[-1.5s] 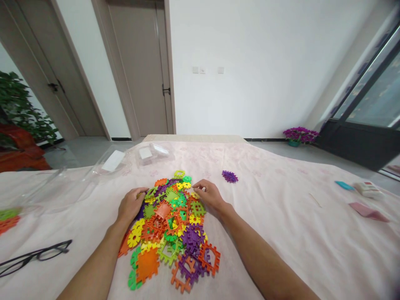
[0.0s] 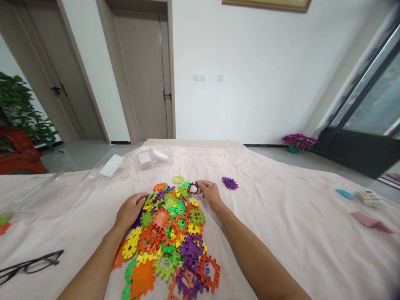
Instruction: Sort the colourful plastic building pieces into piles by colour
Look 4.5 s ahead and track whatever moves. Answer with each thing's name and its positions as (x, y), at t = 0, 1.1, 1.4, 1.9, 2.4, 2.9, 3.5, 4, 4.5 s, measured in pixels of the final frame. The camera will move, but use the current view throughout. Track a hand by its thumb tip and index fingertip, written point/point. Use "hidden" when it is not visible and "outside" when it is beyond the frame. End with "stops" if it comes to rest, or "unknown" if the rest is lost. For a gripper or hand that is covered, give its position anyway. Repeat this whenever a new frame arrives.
purple open frame piece: (194, 188) (228, 177) stops
olive green open frame piece: hidden (183, 192) (183, 192) (185, 192) (204, 183) (205, 183) (207, 184) (207, 184) hidden
olive green window piece: (198, 217) (198, 217) (198, 217) (198, 217) (198, 217) (198, 217) (197, 216) (197, 208) (208, 184)
right hand: (198, 182)/(195, 183) (226, 184)/(222, 179) (197, 192)/(190, 183) (190, 196)/(186, 194) (211, 182)/(208, 182) (198, 189)/(194, 185) (198, 217)/(196, 208) (200, 207)/(201, 203) (213, 185)/(212, 181)

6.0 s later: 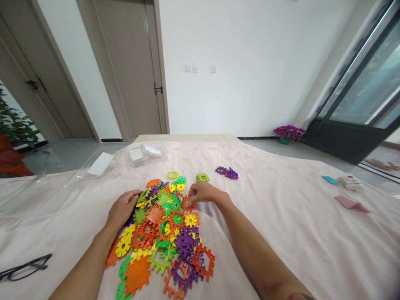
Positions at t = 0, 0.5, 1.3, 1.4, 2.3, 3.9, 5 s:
small orange toothed piece: (188, 203) (195, 181) (231, 183) (236, 183) hidden (249, 182) hidden
left hand: (138, 196)/(142, 193) (138, 195)/(142, 193) (138, 196)/(141, 193) (138, 196)/(142, 193) (138, 196)/(141, 193) (213, 297)/(224, 273) (126, 196)/(130, 192)
right hand: (191, 205)/(191, 198) (194, 182)/(197, 183) (231, 181)/(230, 181) (237, 183)/(236, 182) (224, 168)/(224, 165) (191, 217)/(192, 211) (250, 180)/(250, 178)

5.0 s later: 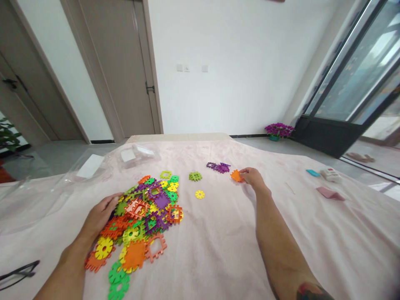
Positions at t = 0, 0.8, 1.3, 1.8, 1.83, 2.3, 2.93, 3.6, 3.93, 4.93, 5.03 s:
green gear disc: (173, 197) (173, 197) (173, 193) (205, 178) (206, 178) (218, 186) stops
purple cut-out square piece: hidden hidden hidden hidden hidden (163, 194) (161, 195) (211, 168) (221, 168) stops
purple solid square piece: (162, 201) (162, 201) (162, 201) (162, 201) (162, 201) (162, 201) (162, 201) (162, 201) (162, 201) (176, 183) (190, 173)
right hand: (240, 176)/(240, 174) (177, 195)/(173, 190) (174, 191)/(171, 192) (207, 176)/(203, 176) (209, 176)/(205, 177) (220, 180)/(217, 181) (162, 202)/(156, 195) (214, 166)/(214, 167) (221, 168)/(220, 166) (178, 180)/(179, 179) (191, 171)/(192, 171)

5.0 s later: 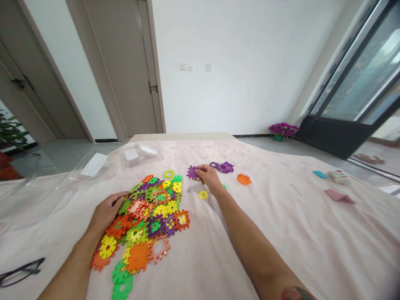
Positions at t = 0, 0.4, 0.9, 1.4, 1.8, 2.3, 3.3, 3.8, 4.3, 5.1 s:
purple solid square piece: (194, 172) (223, 166) stops
orange round-hole frame piece: (162, 197) (162, 197) (162, 197) (164, 198) (211, 169) (241, 179) (242, 180) hidden hidden hidden
orange square frame piece: (182, 220) (182, 220) (182, 220) (182, 220) (182, 220) (182, 220) (184, 212) (234, 178) (243, 181) (243, 181)
yellow gear disc: hidden hidden hidden hidden (182, 220) (182, 220) (182, 220) (182, 220) (182, 220) (190, 201)
right hand: (195, 171)/(195, 171) (224, 166)/(228, 165) (172, 191)/(171, 185) (165, 195)/(168, 190) (213, 166)/(214, 167) (249, 173)/(248, 172) (186, 209)/(186, 204) (237, 175)/(236, 176) (210, 181)/(207, 181) (190, 202)/(190, 198)

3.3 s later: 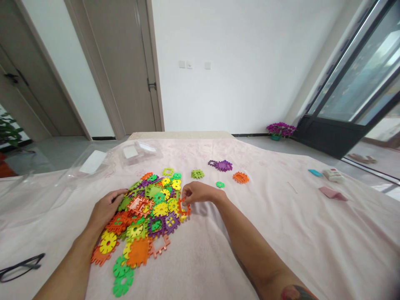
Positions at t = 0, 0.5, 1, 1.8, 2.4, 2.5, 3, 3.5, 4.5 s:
orange square frame piece: (184, 208) (232, 176) (241, 179) stops
yellow gear disc: (181, 217) (181, 217) (181, 217) (189, 198) (204, 191) (207, 190) (207, 190) hidden hidden
yellow gear disc: (173, 204) (173, 204) (173, 204) (173, 204) (173, 204) (173, 204) (174, 202) (182, 193) (206, 191)
right hand: (185, 206)/(185, 201) (235, 173)/(234, 174) (209, 178)/(206, 178) (189, 199)/(189, 195) (188, 192)/(187, 191) (178, 202)/(179, 198) (175, 206)/(176, 199) (182, 192)/(180, 193) (180, 189)/(173, 183)

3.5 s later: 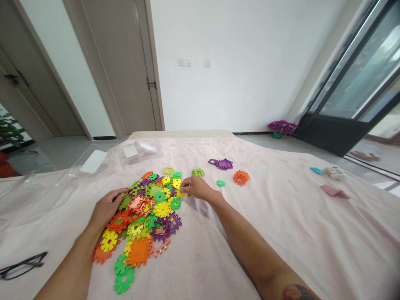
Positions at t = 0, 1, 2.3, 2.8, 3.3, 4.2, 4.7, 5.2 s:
yellow gear disc: (182, 192) (207, 189) stops
yellow gear disc: hidden (175, 184) (200, 189) stops
right hand: (182, 191)/(181, 192) (180, 188)/(173, 182) (200, 181)/(198, 183) (197, 178)/(194, 178) (178, 196)/(178, 193) stops

